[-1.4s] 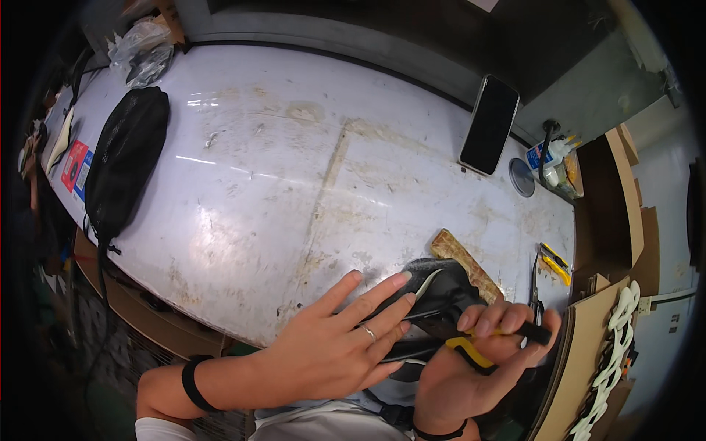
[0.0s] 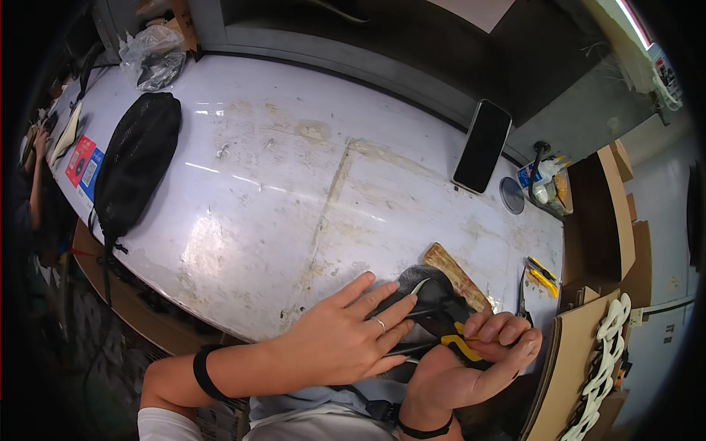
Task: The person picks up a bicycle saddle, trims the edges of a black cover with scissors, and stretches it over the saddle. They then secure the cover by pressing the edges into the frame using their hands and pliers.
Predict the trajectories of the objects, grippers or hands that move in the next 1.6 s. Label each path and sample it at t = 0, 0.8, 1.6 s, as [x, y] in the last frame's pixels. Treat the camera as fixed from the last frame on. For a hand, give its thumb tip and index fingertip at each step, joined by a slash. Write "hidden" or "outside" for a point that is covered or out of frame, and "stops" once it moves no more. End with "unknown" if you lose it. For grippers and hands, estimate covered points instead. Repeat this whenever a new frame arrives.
black and gray bicycle saddle: [417, 320] [418, 330] [417, 356]
yellow and black pliers: [463, 343] [487, 321] [485, 360]
left hand: [401, 360]/[402, 327] [418, 364]/[402, 331] [407, 382]/[403, 350]
right hand: [538, 339]/[520, 331] [552, 293]/[539, 293] [551, 364]/[534, 358]

